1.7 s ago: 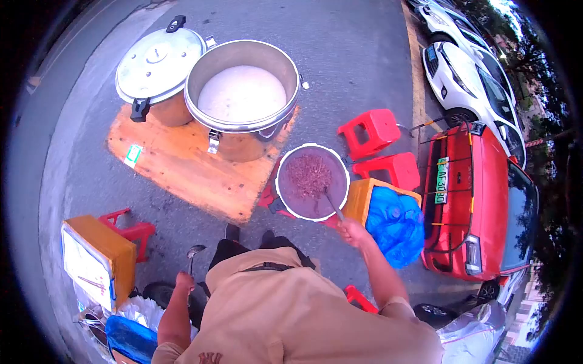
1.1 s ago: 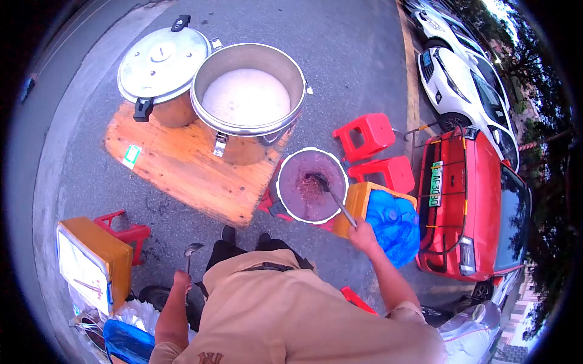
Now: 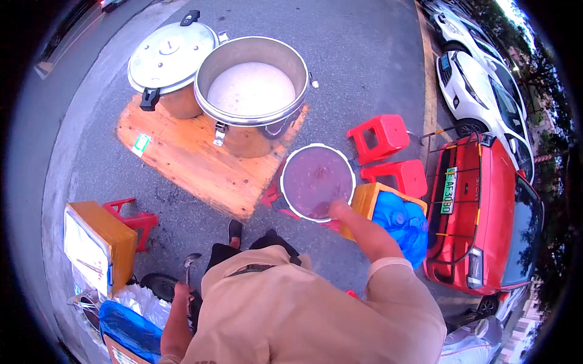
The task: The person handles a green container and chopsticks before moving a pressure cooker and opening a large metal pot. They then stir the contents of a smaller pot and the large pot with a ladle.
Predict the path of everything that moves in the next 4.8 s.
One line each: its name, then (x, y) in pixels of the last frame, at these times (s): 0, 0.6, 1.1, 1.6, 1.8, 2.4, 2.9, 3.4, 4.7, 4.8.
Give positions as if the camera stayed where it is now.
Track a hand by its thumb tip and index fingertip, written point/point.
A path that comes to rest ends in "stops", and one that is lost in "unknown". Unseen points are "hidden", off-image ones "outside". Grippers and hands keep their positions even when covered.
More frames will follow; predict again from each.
long metal ladle: (330, 205) (317, 212) (344, 202) (340, 197) (334, 189) (316, 185) (322, 213) (324, 213) (323, 185) (326, 183)
small shiny steel ladle: (188, 273) (190, 268) (195, 265) (199, 272) (199, 279) (203, 293) (194, 276) (185, 264) (194, 261) (197, 262)
left hand: (191, 284)/(191, 282) (194, 280)/(194, 278) (198, 277)/(197, 273) (200, 282)/(201, 280) (202, 289)/(202, 287) (211, 305)/(208, 301) (197, 289)/(196, 284) (187, 276)/(188, 276) (199, 277)/(199, 276) (199, 276)/(199, 274)
right hand: (335, 209)/(334, 208) (324, 212)/(327, 213) (352, 220)/(351, 223) (345, 207)/(346, 207) (335, 197)/(336, 198) (321, 196)/(323, 194) (329, 216)/(334, 219) (340, 226)/(340, 227) (342, 206)/(346, 201) (343, 201)/(346, 196)

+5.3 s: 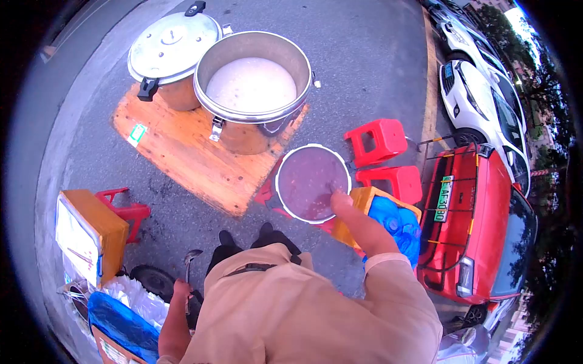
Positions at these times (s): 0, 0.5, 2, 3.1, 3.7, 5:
long metal ladle: (332, 188) (317, 211) (308, 194) (339, 208) (323, 201) (315, 195)
small shiny steel ladle: (188, 269) (186, 263) (184, 272) (185, 256) (184, 256) (187, 260)
left hand: (191, 282)/(190, 279) (189, 275)/(189, 273) (187, 284)/(186, 282) (187, 264)/(187, 266) (186, 268)/(186, 265) (188, 270)/(189, 270)
right hand: (338, 196)/(340, 195) (321, 215)/(323, 216) (315, 197)/(316, 196) (346, 232)/(345, 236) (336, 226)/(342, 226) (331, 216)/(336, 213)

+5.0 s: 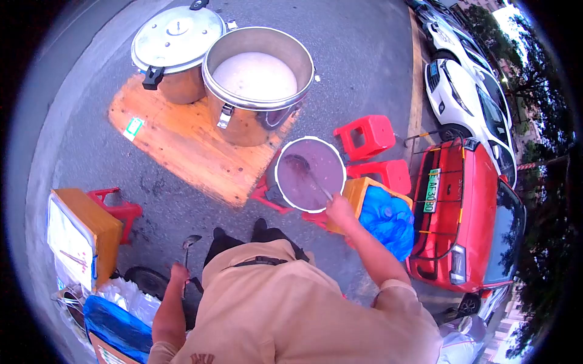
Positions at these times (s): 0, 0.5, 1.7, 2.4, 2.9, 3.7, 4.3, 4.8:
long metal ladle: (316, 182) (329, 176) (324, 199) (320, 190) (305, 194) (340, 191) (333, 169) (326, 170)
small shiny steel ladle: (186, 256) (184, 265) (184, 256) (184, 264) (186, 269) (187, 255) (189, 256) (190, 264)
left hand: (187, 266)/(188, 266) (188, 278)/(189, 275) (186, 268)/(185, 266) (188, 278)/(186, 274) (188, 282)/(188, 280) (189, 267)/(189, 265) (190, 268)/(189, 263) (193, 277)/(191, 273)
right hand: (332, 202)/(337, 199) (342, 185)/(343, 183) (331, 205)/(329, 206) (322, 193)/(324, 193) (311, 197)/(312, 195) (355, 213)/(358, 215) (355, 190)/(357, 186) (338, 178)/(338, 173)

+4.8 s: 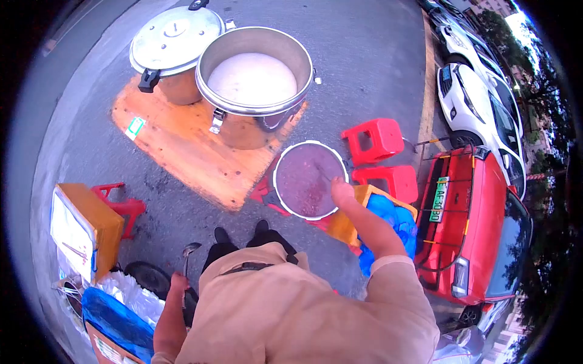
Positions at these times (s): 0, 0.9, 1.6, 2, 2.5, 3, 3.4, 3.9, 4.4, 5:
long metal ladle: (326, 177) (316, 212) (329, 198) (327, 182) (309, 181) (314, 208) (327, 207) (334, 208) (336, 182) (323, 200)
small shiny steel ladle: (186, 263) (181, 259) (179, 259) (183, 270) (184, 270) (180, 265) (178, 256) stops
left hand: (189, 276)/(187, 272) (183, 270)/(183, 270) (180, 271)/(180, 267) (185, 281)/(184, 277) (188, 284)/(187, 280) (182, 278)/(182, 274) (179, 270)/(180, 268) (177, 264)/(177, 260) (183, 271)/(184, 270) (184, 268)/(182, 265)
right hand: (338, 186)/(339, 180) (322, 213)/(321, 216) (335, 193)/(334, 193) (328, 176)/(333, 178) (311, 183)/(312, 182) (322, 208)/(323, 213) (344, 220)/(342, 224) (350, 232)/(354, 233) (352, 206)/(356, 203) (335, 219)/(339, 223)

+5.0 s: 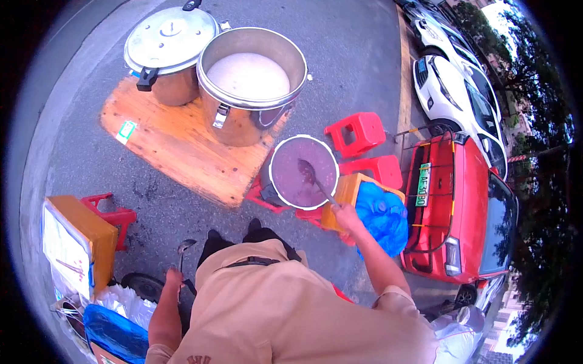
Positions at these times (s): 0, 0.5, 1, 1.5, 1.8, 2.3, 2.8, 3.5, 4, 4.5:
long metal ladle: (322, 187) (328, 170) (325, 184) (314, 199) (317, 198) (328, 193) (312, 176) (302, 191) (322, 197) (335, 192)
small shiny steel ladle: (180, 259) (180, 258) (180, 267) (183, 264) (181, 260) (181, 260) (181, 273) (184, 271) (185, 262) (183, 256)
left hand: (185, 273)/(183, 270) (181, 270)/(181, 267) (186, 280)/(185, 278) (186, 279)/(184, 275) (185, 274)/(183, 270) (183, 274)/(182, 270) (187, 285)/(184, 283) (189, 283)/(187, 281) (187, 276)/(186, 275) (185, 267)/(185, 266)
right hand: (336, 204)/(338, 207) (343, 190)/(347, 187) (334, 185)/(334, 182) (323, 204)/(325, 205) (328, 198)/(327, 202) (332, 194)/(332, 197) (316, 178)/(316, 181) (303, 194)/(305, 191) (335, 205)/(334, 209) (348, 213)/(352, 212)

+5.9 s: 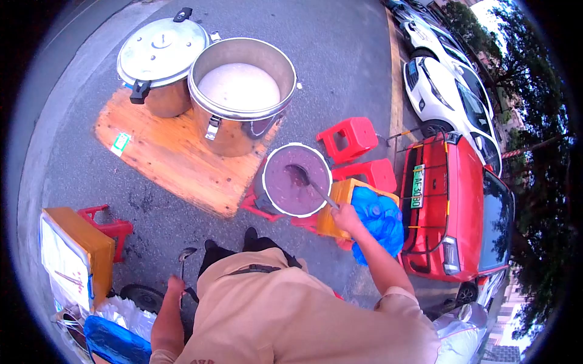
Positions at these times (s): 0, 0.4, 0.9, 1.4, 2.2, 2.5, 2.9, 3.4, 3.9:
long metal ladle: (318, 189) (321, 176) (316, 187) (304, 208) (320, 204) (314, 211) (310, 210) (315, 208) (318, 211)
right hand: (335, 208)/(339, 208) (338, 193)/(341, 191) (327, 196)/(327, 193) (311, 212)/(312, 211) (325, 213)/(325, 218) (316, 204)/(309, 208) (310, 207)/(306, 208) (316, 209)/(316, 204) (321, 211)/(323, 212)

